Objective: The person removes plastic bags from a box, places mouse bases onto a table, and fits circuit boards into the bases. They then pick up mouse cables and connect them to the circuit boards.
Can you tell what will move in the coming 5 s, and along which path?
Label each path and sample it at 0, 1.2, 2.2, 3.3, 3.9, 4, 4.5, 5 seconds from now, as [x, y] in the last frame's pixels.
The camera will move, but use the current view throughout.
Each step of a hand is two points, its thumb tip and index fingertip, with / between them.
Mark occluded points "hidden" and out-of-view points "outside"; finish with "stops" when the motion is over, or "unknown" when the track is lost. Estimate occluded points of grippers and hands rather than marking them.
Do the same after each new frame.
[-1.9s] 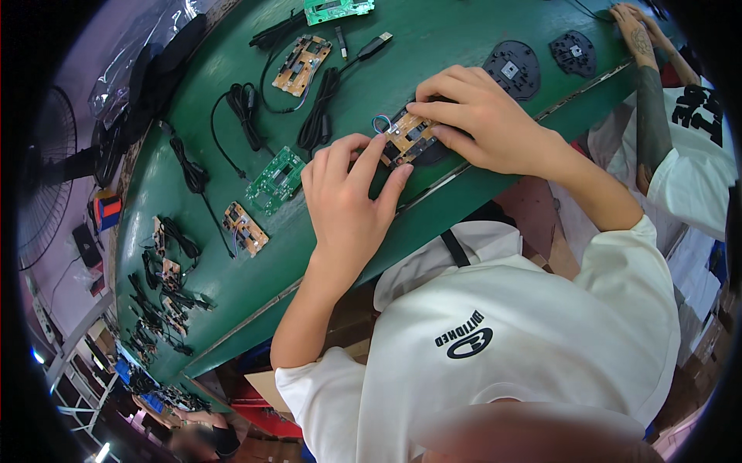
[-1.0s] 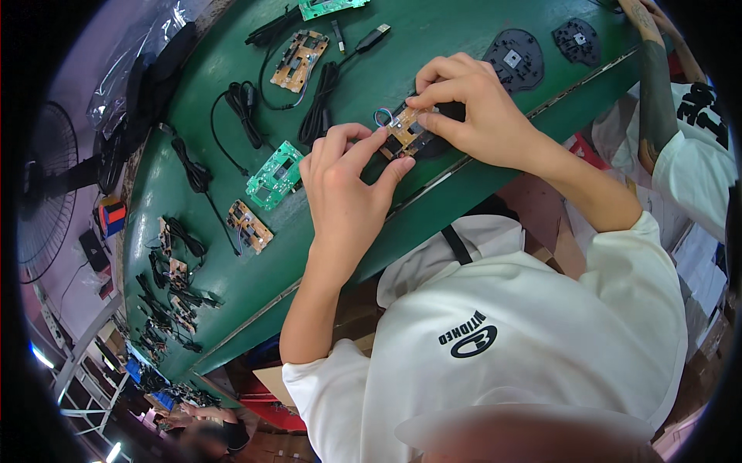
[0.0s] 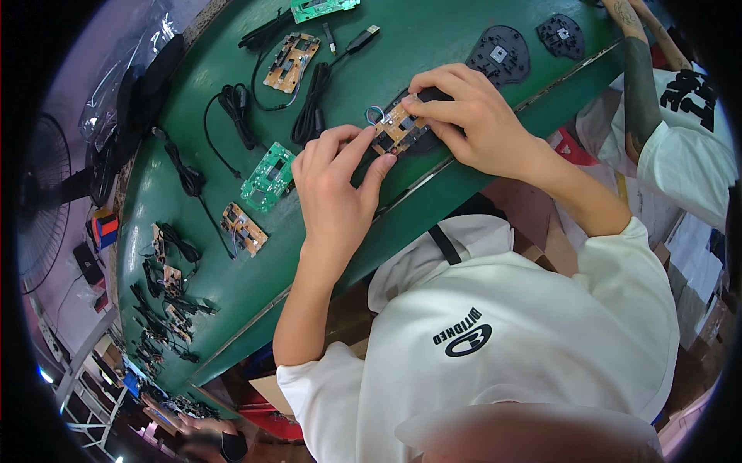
brown circuit board with cable: [399, 127] [411, 142] [382, 185] [403, 172] [398, 177] [398, 178] [412, 177] [417, 181]
black mouse base: [420, 138] [428, 146] [400, 175] [421, 172] [419, 176] [418, 175] [425, 174] [427, 179]
left hand: [389, 163]/[370, 134] [392, 169]/[370, 131] [379, 182]/[371, 157] [388, 204]/[381, 174] [386, 195]/[373, 165] [387, 194]/[373, 164] [389, 199]/[374, 165] [391, 206]/[376, 167]
right hand: [431, 120]/[409, 110] [446, 159]/[417, 116] [405, 179]/[396, 157] [465, 161]/[434, 143] [429, 161]/[426, 155] [428, 162]/[425, 157] [441, 152]/[427, 139] [455, 162]/[438, 149]

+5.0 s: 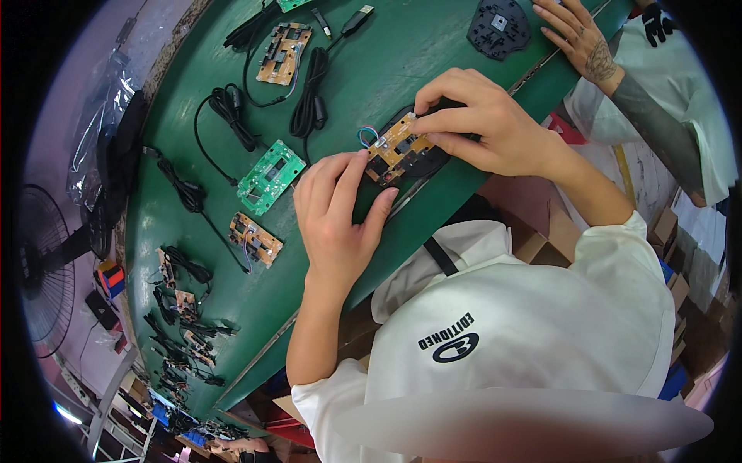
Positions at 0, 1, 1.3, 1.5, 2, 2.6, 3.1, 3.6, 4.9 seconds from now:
brown circuit board with cable: [399, 149] [411, 147] [402, 150] [401, 152] [437, 108] stops
black mouse base: [417, 159] [427, 158] [417, 157] [417, 158] [457, 110] [464, 86] stops
brown circuit board with cable: [254, 240] [254, 240] [254, 240] [254, 240] [254, 240] [218, 231] [194, 227] hidden [202, 242]
green circuit board with cable: [270, 177] [270, 177] [270, 177] [270, 177] [270, 177] [270, 177] [238, 179] hidden [184, 201]
left hand: [387, 191]/[363, 153] [395, 188]/[377, 154] [388, 181]/[366, 149] [393, 180]/[367, 145] [397, 201]/[366, 159] [240, 215]/[208, 206] [261, 212]/[216, 193] [217, 178]/[197, 153] [122, 177]/[113, 172]
right hand: [441, 136]/[421, 125] [447, 151]/[416, 131] [438, 143]/[409, 128] [434, 139]/[407, 122] [473, 68]/[448, 45] [320, 143]/[266, 78] [274, 141]/[237, 92] [382, 112]/[364, 67] [264, 131]/[266, 122]

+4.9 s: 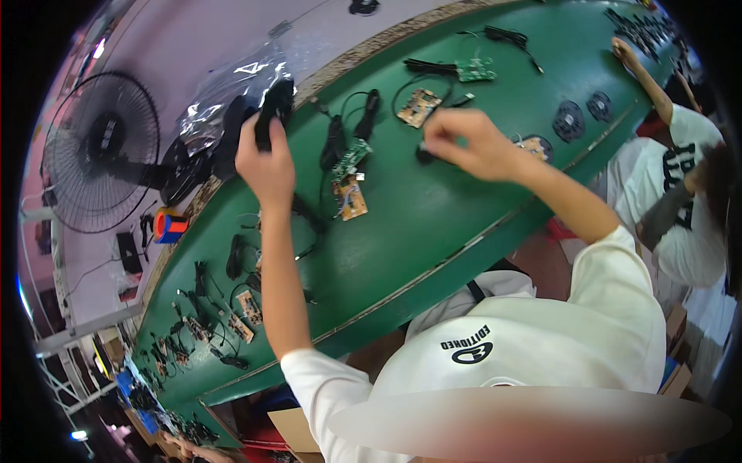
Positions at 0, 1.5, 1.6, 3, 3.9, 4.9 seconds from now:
black mouse base: [274, 111] [431, 216] [431, 216] [477, 197] stops
black mouse base: hidden hidden hidden [341, 255] [391, 251] [391, 248]
small clear sensor lens: hidden [431, 210] [432, 210] [477, 191] stops
left hand: [280, 124]/[271, 115] [441, 226]/[414, 200] [442, 226]/[416, 200] [350, 258]/[307, 228] [401, 263]/[373, 231] [409, 252]/[377, 230]
right hand: [428, 143]/[429, 138] [440, 210]/[440, 205] [440, 209]/[440, 205] [348, 70]/[327, 66] [385, 63]/[389, 59] [394, 225]/[396, 210]

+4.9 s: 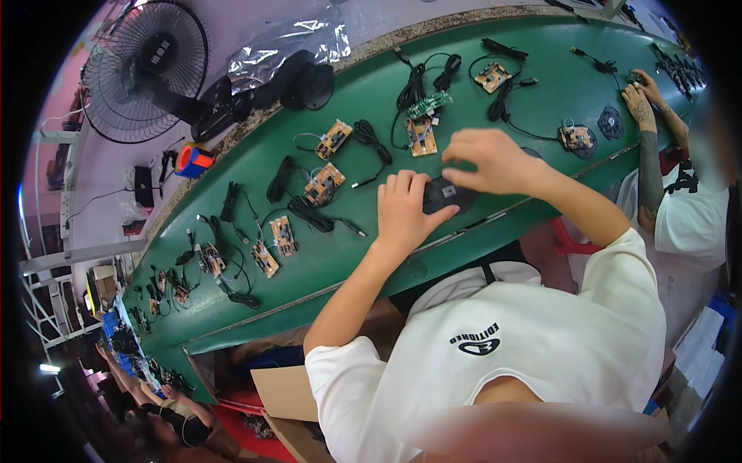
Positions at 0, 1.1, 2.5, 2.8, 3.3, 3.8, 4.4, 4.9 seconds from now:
black mouse base: [444, 193] [453, 195] [463, 194] stops
black mouse base: hidden hidden [304, 92] [306, 88] [384, 220] [426, 250] [393, 224] [385, 233]
small clear sensor lens: hidden hidden [477, 187] [476, 185] [477, 187] [468, 209] [411, 224] [397, 225]
left hand: [451, 210]/[427, 182] [453, 208]/[431, 172] [320, 100]/[297, 101] [310, 95]/[287, 102] [386, 225]/[348, 207] [422, 259]/[412, 228] [395, 237]/[374, 215] [401, 241]/[381, 218]
right hand: [450, 174]/[453, 162] [456, 169]/[455, 163] [479, 186]/[482, 185] [477, 184]/[480, 182] [478, 185]/[480, 183] [470, 211]/[473, 203] [419, 229]/[419, 222] [403, 226]/[407, 224]

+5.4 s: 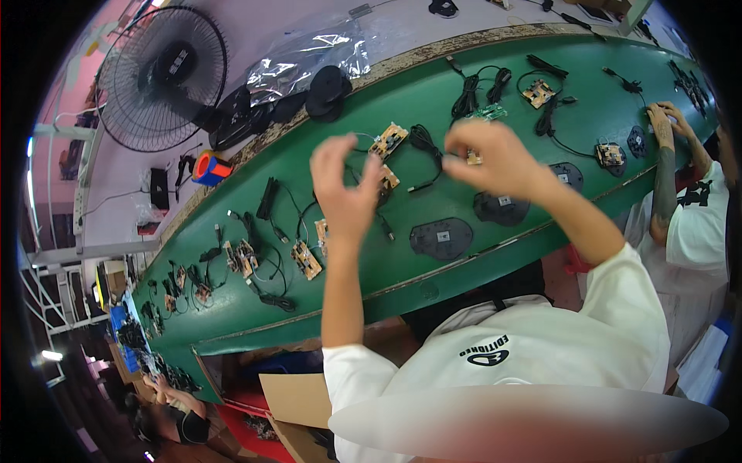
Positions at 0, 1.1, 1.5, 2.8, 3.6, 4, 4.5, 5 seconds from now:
black mouse base: [328, 90] [344, 85] [384, 179] [388, 272] [382, 265] stops
black mouse base: hidden hidden hidden hidden [307, 115] [307, 115] [314, 106] [298, 139]
small clear sensor lens: hidden [396, 94] [409, 180] [396, 272] [385, 259] stops
left hand: [374, 159]/[353, 139] [334, 94]/[334, 93] [367, 177]/[369, 169] [405, 281]/[378, 253] [396, 272]/[361, 247] [323, 143]/[300, 127] [325, 111]/[302, 98] [317, 142]/[286, 128]
right hand: [452, 168]/[456, 151] [405, 96]/[410, 93] [417, 184]/[414, 179] [412, 282]/[401, 274] [386, 229]/[382, 223] [401, 84]/[400, 77] [398, 51]/[401, 51] [416, 85]/[421, 77]

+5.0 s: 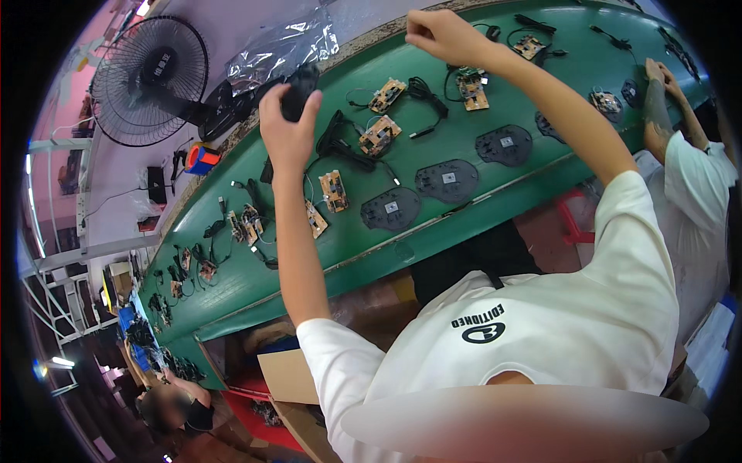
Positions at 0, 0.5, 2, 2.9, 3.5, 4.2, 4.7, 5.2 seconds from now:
black mouse base: [299, 93] [359, 230] [345, 236] [350, 250] [347, 251] [346, 237] stops
small clear sensor lens: [407, 37] [459, 208] [344, 237] stops
left hand: [317, 94]/[287, 85] [376, 235]/[349, 213] [368, 239]/[330, 220] [367, 272]/[344, 249] [361, 276]/[338, 253] [352, 233]/[337, 227] [355, 233]/[343, 228] [370, 250]/[337, 224]
right hand: [411, 37]/[415, 31] [465, 211]/[456, 204] [364, 240]/[367, 230] [517, 253]/[517, 243] [537, 259]/[535, 258] [527, 226]/[522, 227] [529, 226]/[526, 229] [468, 242]/[466, 236]

